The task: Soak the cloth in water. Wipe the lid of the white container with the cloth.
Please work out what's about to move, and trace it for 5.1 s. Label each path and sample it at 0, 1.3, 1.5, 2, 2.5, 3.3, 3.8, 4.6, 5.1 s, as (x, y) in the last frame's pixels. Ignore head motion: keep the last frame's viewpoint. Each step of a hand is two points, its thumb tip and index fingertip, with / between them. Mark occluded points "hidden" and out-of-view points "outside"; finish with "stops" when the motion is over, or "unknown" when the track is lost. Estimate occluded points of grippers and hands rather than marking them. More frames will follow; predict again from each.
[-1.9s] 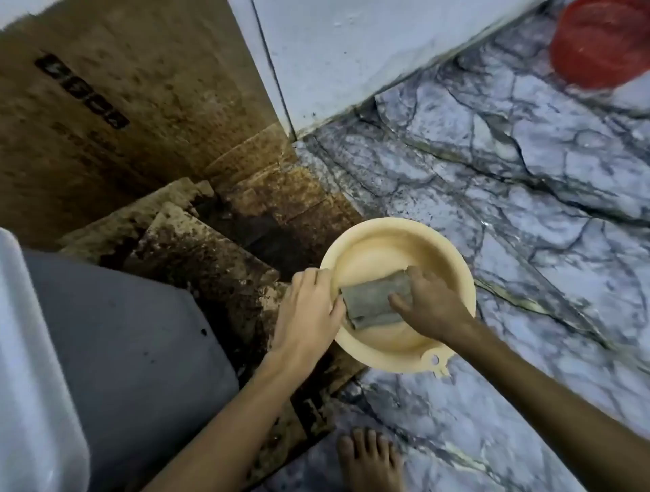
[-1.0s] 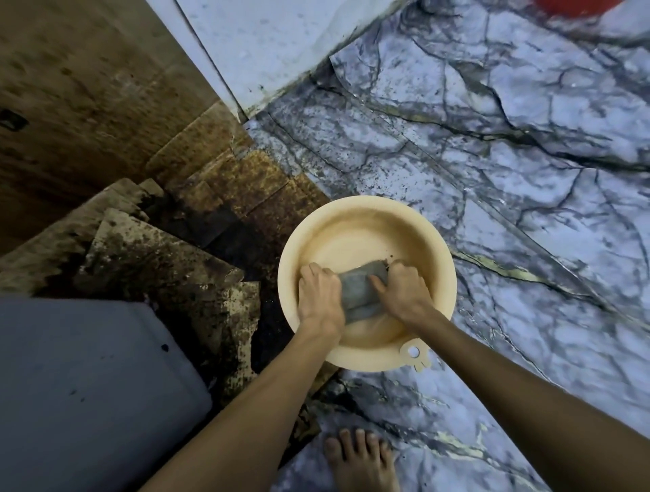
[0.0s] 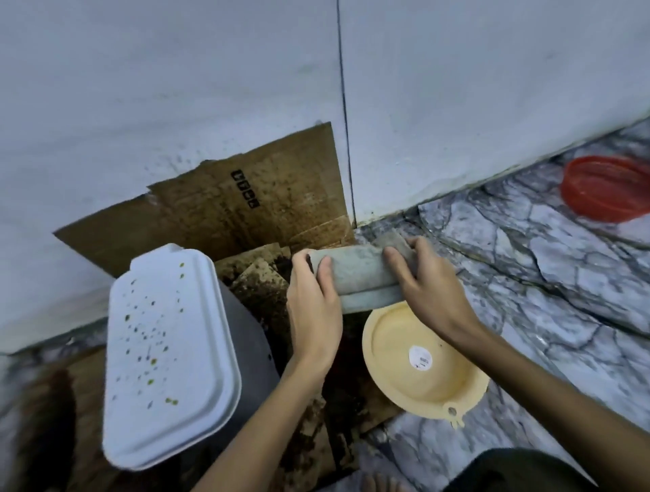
gray-green cloth: (362, 274) (147, 386) (135, 393) (153, 361) (145, 372) (142, 364) (130, 298) (157, 274) (134, 379)
left hand: (322, 256)/(324, 265) (114, 379)/(95, 349) (136, 412)/(94, 360) (163, 439)/(85, 367) (159, 438)/(90, 361) (160, 439)/(87, 357) (157, 438)/(89, 355) (159, 439)/(94, 347) (157, 438)/(86, 350)
right hand: (389, 250)/(395, 254) (163, 366)/(148, 345) (145, 397)/(112, 370) (157, 368)/(156, 319) (150, 387)/(148, 340) (148, 380)/(149, 333) (117, 309)/(119, 273) (153, 279)/(157, 247) (137, 394)/(132, 349)

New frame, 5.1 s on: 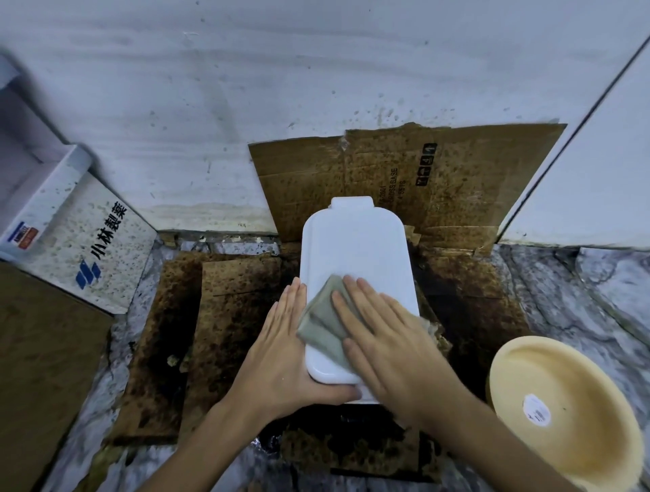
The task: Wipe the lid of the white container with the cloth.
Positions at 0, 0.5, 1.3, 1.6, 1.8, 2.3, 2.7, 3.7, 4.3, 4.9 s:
gray-green cloth: (343, 323) (339, 263) (354, 249) (338, 314) (357, 322) (349, 297) (371, 266) (368, 272) (400, 272) (362, 280)
white lidded container: (360, 302) (360, 302) (360, 302) (360, 302) (360, 302) (360, 302) (360, 302) (360, 302) (362, 304) (321, 302)
left hand: (363, 391)/(304, 275) (358, 388)/(298, 274) (357, 387)/(293, 273) (358, 389)/(304, 275) (360, 388)/(295, 275) (358, 388)/(295, 275) (360, 386)/(293, 273) (360, 388)/(297, 272) (358, 294)/(335, 251) (301, 291)/(286, 249)
right hand: (349, 339)/(342, 292) (339, 274)/(331, 238) (355, 256)/(355, 220) (341, 333)/(334, 285) (368, 340)/(361, 290) (349, 312)/(343, 267) (374, 275)/(377, 234) (370, 281)/(373, 241) (407, 281)/(424, 254) (367, 286)/(363, 285)

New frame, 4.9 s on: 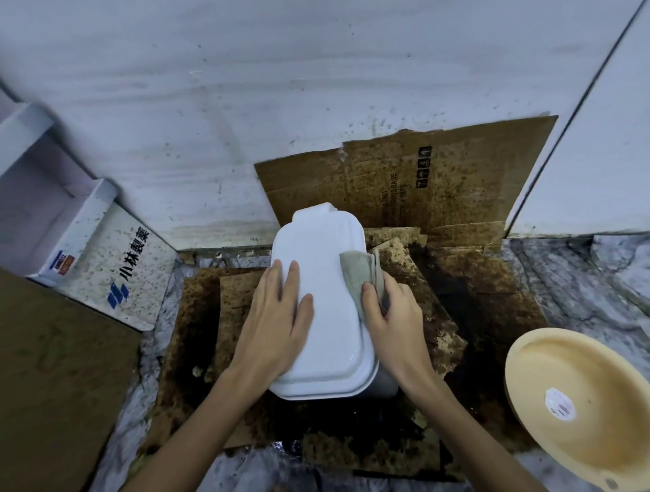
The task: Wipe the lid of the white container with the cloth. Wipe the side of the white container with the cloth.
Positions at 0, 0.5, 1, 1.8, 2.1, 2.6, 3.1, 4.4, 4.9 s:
gray-green cloth: (364, 281) (345, 287) (379, 309) (324, 319) (355, 329) (321, 321) (315, 312) (316, 279) (367, 305)
white lidded container: (327, 304) (310, 307) (314, 308) (317, 311) (316, 311) (312, 313) (308, 310) stops
left hand: (307, 294)/(292, 257) (319, 294)/(301, 262) (331, 302)/(295, 257) (302, 313)/(259, 255) (303, 314)/(258, 256) (297, 315)/(257, 259) stops
right hand: (369, 286)/(366, 286) (352, 288)/(347, 294) (385, 303)/(372, 313) (324, 323)/(338, 294) (352, 329)/(368, 309) (322, 328)/(333, 298) (314, 321)/(324, 291) (313, 277)/(323, 255) (367, 302)/(376, 289)

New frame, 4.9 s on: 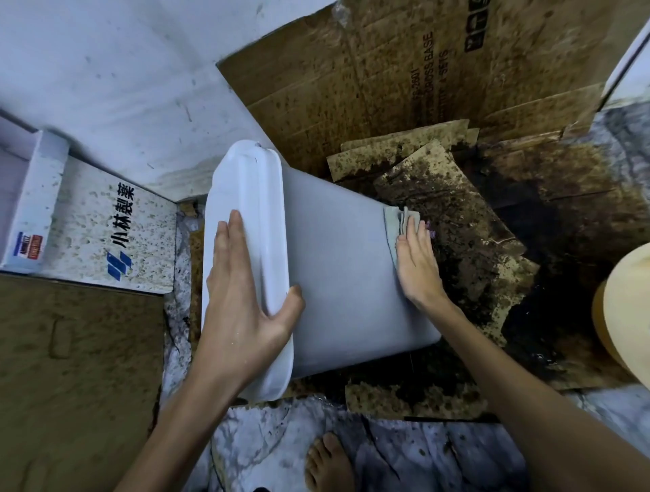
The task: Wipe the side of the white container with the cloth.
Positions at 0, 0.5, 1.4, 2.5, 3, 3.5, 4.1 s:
gray-green cloth: (403, 239) (325, 247) (329, 274) (340, 259) (354, 255) (369, 249) (349, 254)
right hand: (403, 236)/(413, 217) (321, 260)/(324, 216) (334, 284)/(337, 240) (339, 268)/(340, 226) (349, 255)/(356, 218) (366, 253)/(376, 220) (331, 278)/(351, 225)

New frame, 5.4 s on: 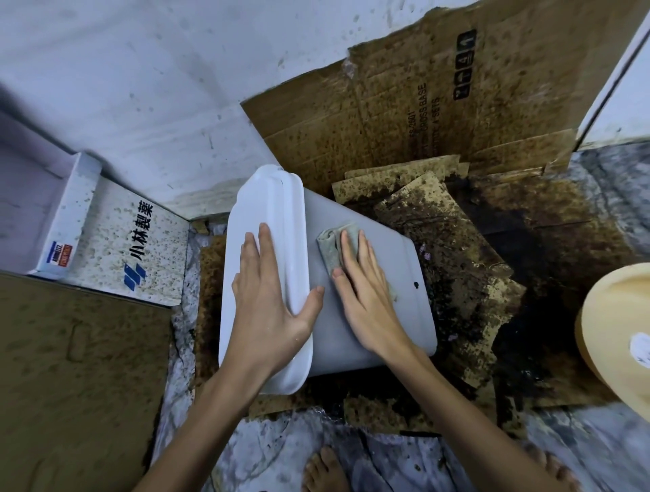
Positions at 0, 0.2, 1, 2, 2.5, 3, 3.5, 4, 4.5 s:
gray-green cloth: (345, 258) (342, 258) (333, 228) (402, 254) (416, 254) (426, 219) (436, 174) (430, 169) (445, 184)
white lidded container: (319, 282) (317, 282) (325, 281) (351, 280) (367, 279) (377, 271) (392, 268) (385, 269) (387, 270)
left hand: (319, 283)/(259, 221) (319, 281)/(257, 221) (320, 258)/(294, 211) (359, 273)/(346, 215) (369, 273)/(350, 223) (384, 268)/(333, 213) (395, 280)/(323, 231) (386, 282)/(321, 229) (391, 287)/(323, 230)
right hand: (336, 268)/(346, 232) (326, 272)/(342, 231) (336, 241)/(338, 210) (385, 261)/(417, 210) (394, 262)/(424, 202) (395, 221)/(430, 158) (407, 158)/(417, 121) (390, 162)/(397, 126) (393, 174)/(381, 138)

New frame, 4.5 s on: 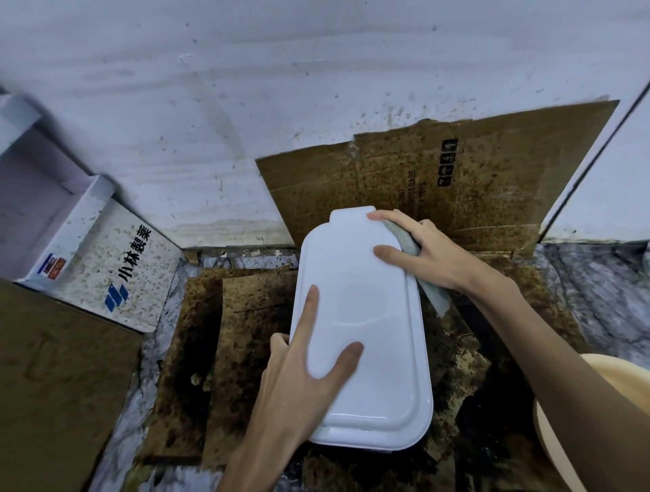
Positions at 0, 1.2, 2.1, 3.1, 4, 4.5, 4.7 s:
gray-green cloth: (418, 262) (450, 354) (465, 278) (495, 317) (451, 308) (358, 298) (339, 302)
white lidded container: (361, 331) (356, 340) (351, 340) (358, 323) (337, 321) (268, 323) (256, 322)
left hand: (361, 347)/(309, 286) (320, 328)/(339, 266) (305, 359)/(261, 294) (308, 305)/(294, 241) (296, 304)/(301, 259) (314, 289)/(309, 234) (293, 284)/(299, 232)
right hand: (376, 246)/(370, 214) (428, 316)/(469, 281) (421, 275)/(414, 242) (446, 294)/(456, 262) (407, 278)/(417, 249) (326, 271)/(325, 228) (315, 275)/(306, 232)

